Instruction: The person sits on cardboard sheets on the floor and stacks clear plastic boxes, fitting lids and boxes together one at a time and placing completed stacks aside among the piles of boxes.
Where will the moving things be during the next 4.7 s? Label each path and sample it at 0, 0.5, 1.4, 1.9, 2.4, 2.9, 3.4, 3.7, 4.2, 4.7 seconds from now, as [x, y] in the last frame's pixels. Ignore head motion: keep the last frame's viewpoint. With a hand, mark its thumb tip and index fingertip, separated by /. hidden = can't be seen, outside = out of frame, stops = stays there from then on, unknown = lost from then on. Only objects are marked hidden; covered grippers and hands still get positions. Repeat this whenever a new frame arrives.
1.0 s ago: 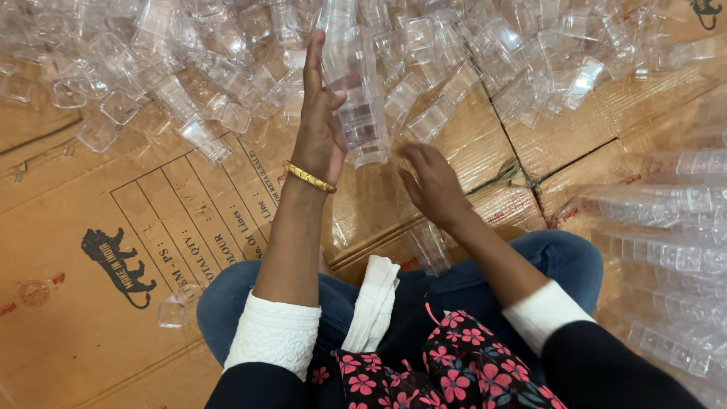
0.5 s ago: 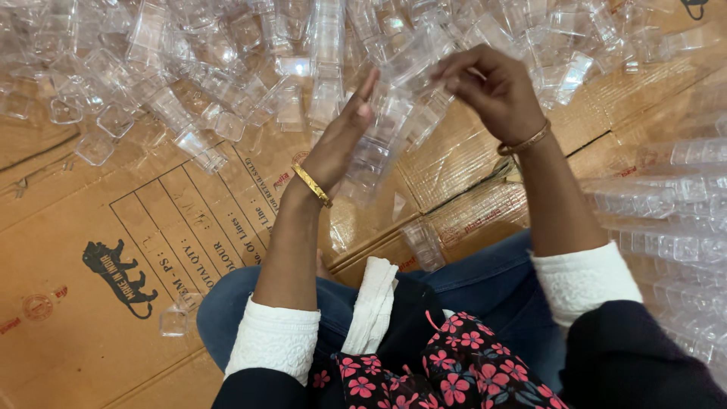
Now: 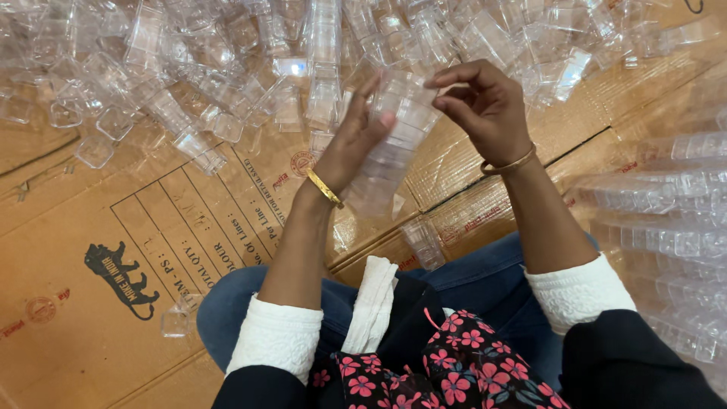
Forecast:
short stack of clear plastic boxes: [420, 123] [420, 123] [420, 123] [424, 156] [378, 171] [380, 157] [389, 174] [385, 150] [377, 132] [388, 119]
clear plastic box: [450, 83] [450, 83] [450, 83] [450, 83] [444, 107] hidden hidden hidden hidden hidden
clear plastic box: hidden hidden [437, 41] [437, 41] [437, 41] [430, 39] [430, 109] hidden hidden hidden
left hand: [391, 112]/[383, 64] [359, 97]/[384, 77] [376, 159]/[359, 125] [408, 186]/[386, 157] [398, 135]/[386, 125] [373, 110]/[382, 108] [389, 113]/[403, 94] [375, 97]/[384, 83] [348, 85]/[349, 63] [350, 86]/[342, 52]
right hand: [440, 100]/[442, 79] [405, 130]/[417, 75] [517, 140]/[524, 123] [457, 128]/[451, 126] [451, 101]/[459, 85] [437, 41]/[449, 32] [454, 105]/[438, 85] [433, 143]/[432, 110] [385, 196]/[389, 161] [397, 186]/[425, 141]

